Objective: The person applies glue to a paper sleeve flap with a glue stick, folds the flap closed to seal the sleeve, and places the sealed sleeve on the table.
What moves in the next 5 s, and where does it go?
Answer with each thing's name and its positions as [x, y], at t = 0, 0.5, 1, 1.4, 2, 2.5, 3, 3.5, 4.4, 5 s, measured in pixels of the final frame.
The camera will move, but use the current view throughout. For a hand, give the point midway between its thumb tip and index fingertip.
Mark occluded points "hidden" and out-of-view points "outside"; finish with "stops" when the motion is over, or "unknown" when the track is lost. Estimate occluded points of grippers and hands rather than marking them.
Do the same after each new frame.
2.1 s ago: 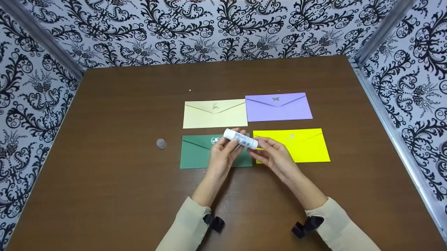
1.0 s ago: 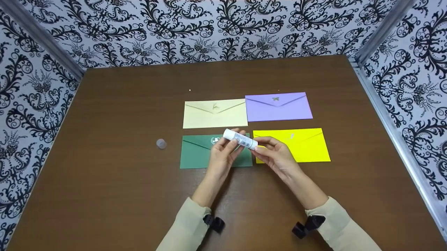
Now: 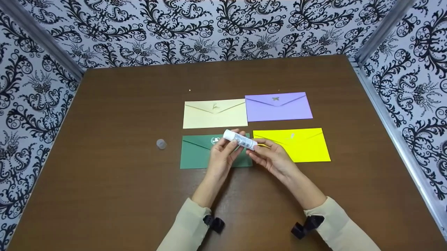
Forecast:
white glue stick: [240, 139] [241, 139] [241, 139] [243, 139] [249, 137] stops
translucent glue stick cap: [161, 144] [161, 144] [161, 144] [161, 144] [161, 144] [161, 143] [161, 143] [163, 142] [188, 131] [211, 133]
left hand: [239, 137] [239, 138] [240, 138] [240, 138] [196, 129] [169, 137] [167, 141] [167, 143] [190, 131] [214, 133]
right hand: [254, 146] [254, 147] [255, 145] [256, 144] [261, 142] stops

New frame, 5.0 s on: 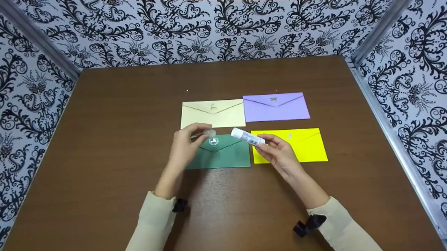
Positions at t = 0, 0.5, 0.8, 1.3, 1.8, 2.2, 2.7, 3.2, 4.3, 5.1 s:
white glue stick: [248, 137] [247, 137] [247, 138] [247, 140] [250, 143] [249, 144] [249, 151] [265, 140] [321, 114] [332, 119]
translucent glue stick cap: [210, 133] [224, 132] [229, 133] [233, 136] [237, 139] [237, 139] [244, 150] [263, 138] [328, 108] [339, 113]
left hand: [212, 134] [225, 133] [230, 134] [234, 136] [236, 138] [236, 139] [248, 150] [237, 151] [224, 151] [222, 153]
right hand: [260, 142] [259, 143] [259, 143] [258, 145] [260, 146] [257, 149] [251, 154] [265, 144] [318, 118] [332, 123]

